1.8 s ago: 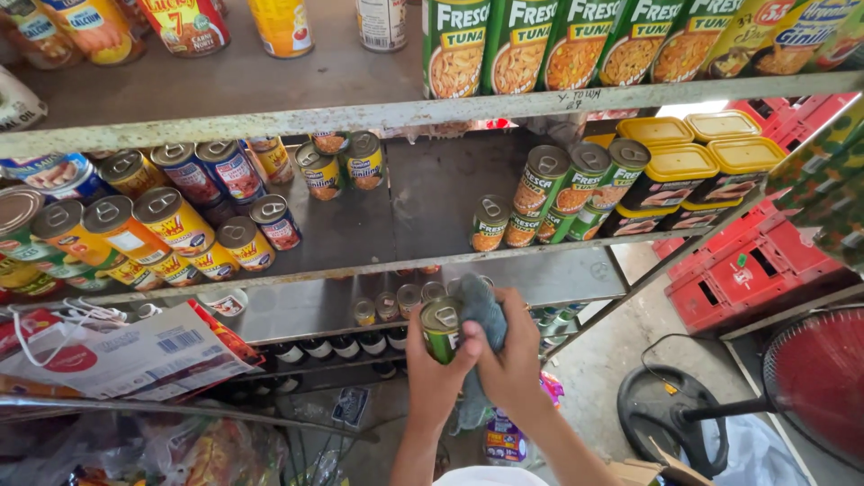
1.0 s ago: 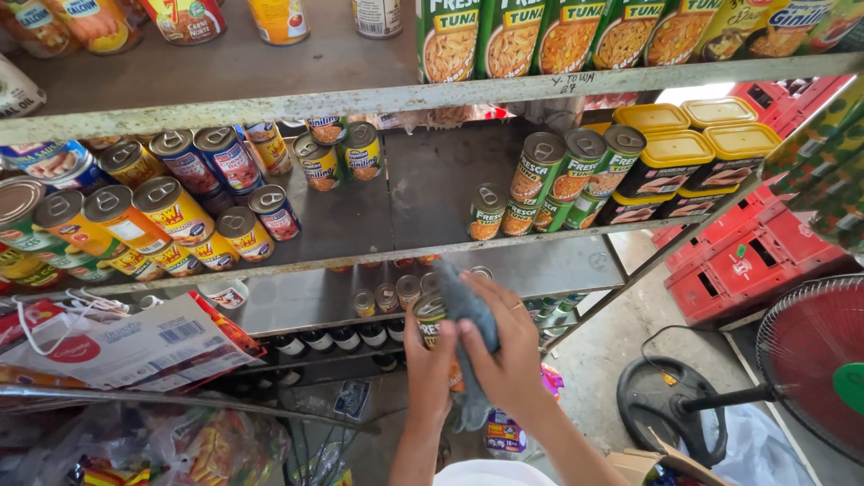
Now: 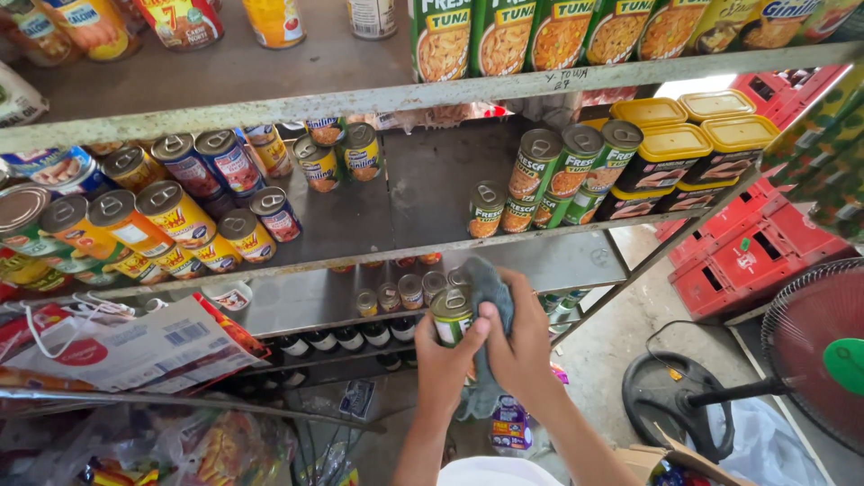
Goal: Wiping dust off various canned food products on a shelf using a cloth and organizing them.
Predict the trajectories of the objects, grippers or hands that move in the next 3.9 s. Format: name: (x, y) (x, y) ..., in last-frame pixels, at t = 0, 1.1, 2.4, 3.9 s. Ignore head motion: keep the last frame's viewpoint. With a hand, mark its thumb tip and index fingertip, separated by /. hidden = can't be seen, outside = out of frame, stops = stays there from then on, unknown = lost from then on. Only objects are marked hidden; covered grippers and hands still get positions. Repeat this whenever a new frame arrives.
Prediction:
blue-gray cloth: (486, 324) (493, 349) (490, 341) (470, 219)
green Fresca tuna can: (454, 324) (461, 331) (420, 317) (378, 20)
left hand: (482, 320)/(470, 304) (449, 308)/(448, 294) (400, 294)/(418, 283) (386, 43)/(342, 16)
right hand: (485, 303)/(492, 275) (487, 294)/(483, 280) (491, 315)/(497, 315) (405, 162)/(410, 39)

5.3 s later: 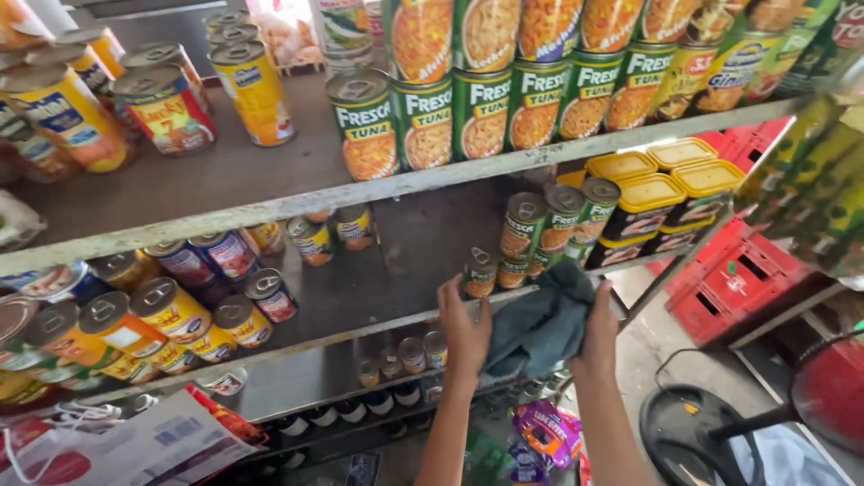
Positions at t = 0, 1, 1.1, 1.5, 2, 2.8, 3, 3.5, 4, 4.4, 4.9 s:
blue-gray cloth: (537, 324) (499, 365) (496, 358) (503, 371) (493, 382) (496, 381) (509, 388) (493, 396) (493, 400) (514, 392) (510, 403)
green Fresca tuna can: (479, 273) (471, 355) (471, 360) (468, 385) (461, 390) (471, 397) (470, 402) (468, 391) (468, 394) (476, 396) (484, 402)
left hand: (483, 296)/(462, 274) (493, 357)/(475, 330) (491, 364)/(475, 339) (479, 380)/(462, 359) (476, 386)/(460, 365) (482, 396)/(465, 370) (486, 397)/(462, 376) (476, 387)/(469, 368) (478, 384)/(462, 367) (501, 395)/(472, 371) (497, 397)/(477, 372)
right hand: (609, 284)/(568, 280) (512, 404)/(486, 374) (515, 401)/(483, 374) (528, 410)/(491, 379) (513, 438)/(481, 397) (523, 433)/(479, 392) (527, 440)/(495, 403) (518, 439)/(471, 403) (516, 427)/(469, 401) (547, 423)/(491, 400) (541, 434)/(481, 401)

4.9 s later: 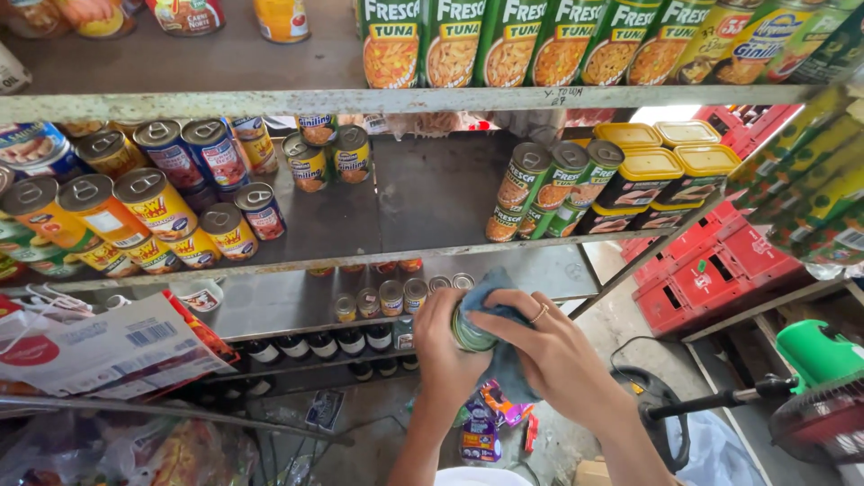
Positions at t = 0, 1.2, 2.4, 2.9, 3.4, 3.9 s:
blue-gray cloth: (499, 324) (425, 300) (459, 317) (466, 333) stops
green Fresca tuna can: (471, 327) hidden (431, 300) (441, 313) stops
left hand: (484, 323)/(469, 295) (388, 306)/(427, 282) (417, 295)/(428, 284) (440, 290)/(451, 286) (443, 293)/(449, 286) (416, 290)/(445, 283)
right hand: (524, 356)/(473, 317) (431, 344)/(414, 316) (462, 306)/(470, 266) (476, 308)/(475, 275) (484, 302)/(483, 277) (483, 295)/(475, 269)

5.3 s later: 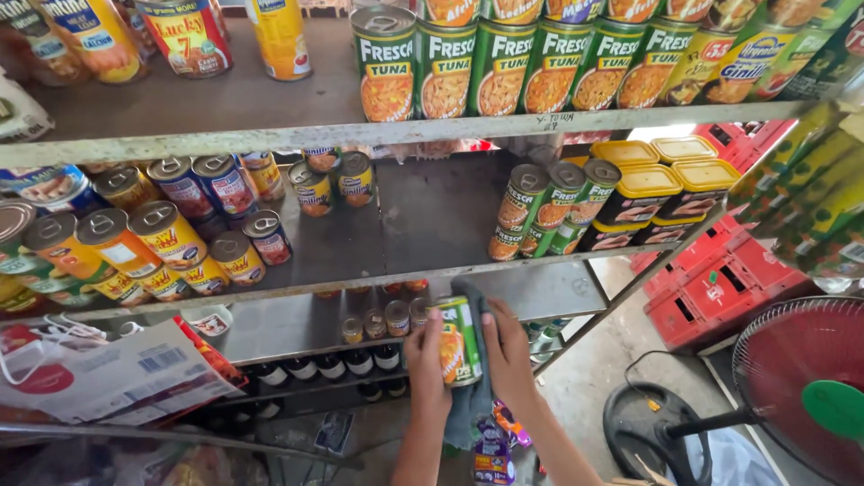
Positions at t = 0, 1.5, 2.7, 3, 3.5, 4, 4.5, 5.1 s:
blue-gray cloth: (470, 378) (472, 365) (473, 345) (465, 339) (459, 340) (498, 325) (398, 311) (432, 303)
green Fresca tuna can: (456, 342) (429, 336) (429, 335) (414, 333) (409, 333) (411, 336) hidden hidden
left hand: (431, 315)/(450, 323) (401, 327)/(441, 316) (396, 330)/(426, 316) (379, 330)/(414, 310) (378, 330)/(413, 310) (389, 323)/(410, 313) (390, 325)/(413, 301) (400, 330)/(420, 311)
right hand: (488, 315)/(480, 304) (487, 393)/(450, 373) (489, 369)/(449, 326) (491, 381)/(447, 353) (479, 378)/(433, 345) (499, 319)/(513, 285) (413, 359)/(396, 320) (430, 353)/(439, 303)

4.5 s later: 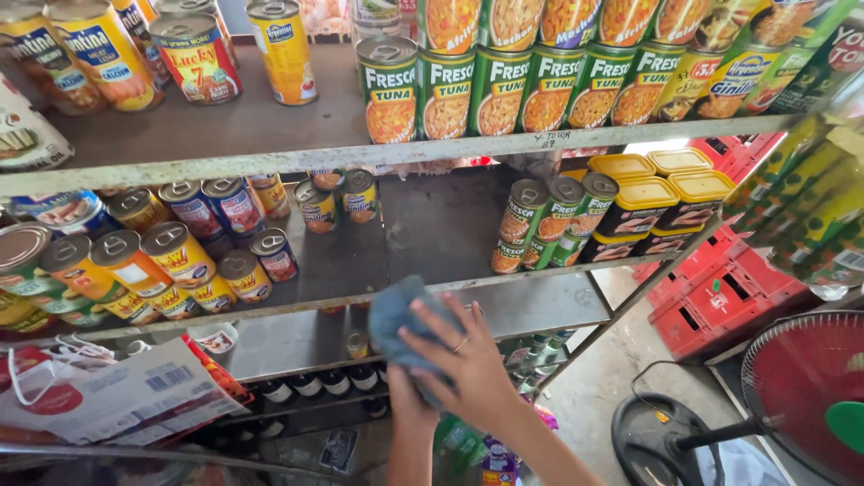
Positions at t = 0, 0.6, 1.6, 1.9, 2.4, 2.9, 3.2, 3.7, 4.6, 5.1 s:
blue-gray cloth: (402, 324) (436, 316) (472, 321) (488, 340) (484, 355) (458, 352) (474, 365) (490, 360) (479, 340) (502, 355)
green Fresca tuna can: hidden hidden (451, 317) (462, 343) (450, 331) (431, 326) (447, 352) (470, 353) (457, 373) (461, 357)
left hand: (394, 338)/(417, 313) (404, 343)/(424, 324) (440, 341)/(439, 325) (437, 332)/(446, 316) (452, 334)/(452, 315) (429, 326)/(444, 323) (412, 330)/(447, 320) (433, 333)/(459, 331) (490, 384)/(470, 339) (490, 374)/(462, 325)
right hand: (418, 372)/(401, 334) (435, 366)/(443, 316) (458, 344)/(479, 302) (484, 316)/(486, 296) (470, 315)/(487, 307) (455, 343)/(458, 304) (473, 329)/(480, 300) (497, 333)/(496, 311) (485, 378)/(477, 350) (508, 383)/(499, 362)

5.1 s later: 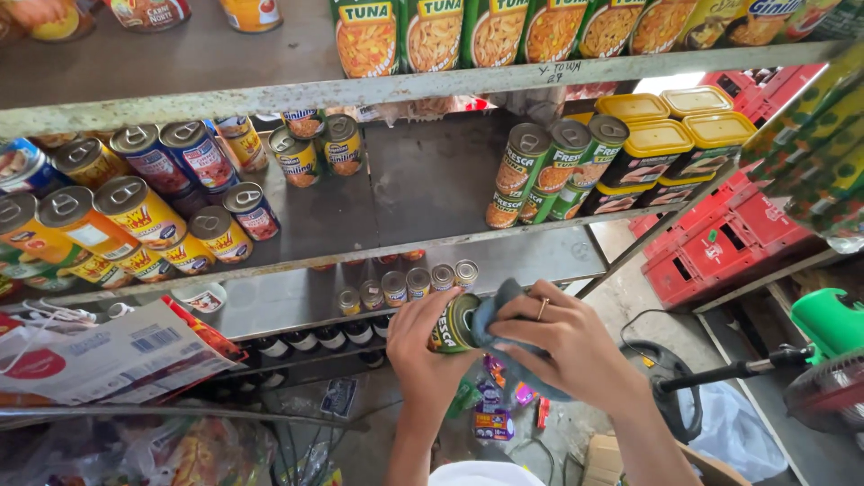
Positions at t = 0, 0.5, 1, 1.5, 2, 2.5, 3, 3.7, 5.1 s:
blue-gray cloth: (499, 324) (511, 330) (493, 347) (462, 332) (480, 331) (452, 286) (443, 184) (452, 176) (554, 257)
green Fresca tuna can: (455, 325) (466, 330) (445, 316) (413, 286) (416, 248) (417, 151) outside outside outside
left hand: (486, 342)/(457, 292) (488, 351)/(466, 293) (464, 325)/(444, 283) (424, 277)/(399, 259) (430, 290)/(384, 233) (409, 206)/(336, 127) outside outside (514, 206)/(491, 173)
right hand: (506, 353)/(497, 331) (501, 323)/(495, 303) (487, 340)/(482, 321) (437, 343)/(444, 280) (445, 302)/(455, 260) (427, 240)/(440, 184) (394, 79)/outside (394, 73)/outside (562, 235)/(580, 211)

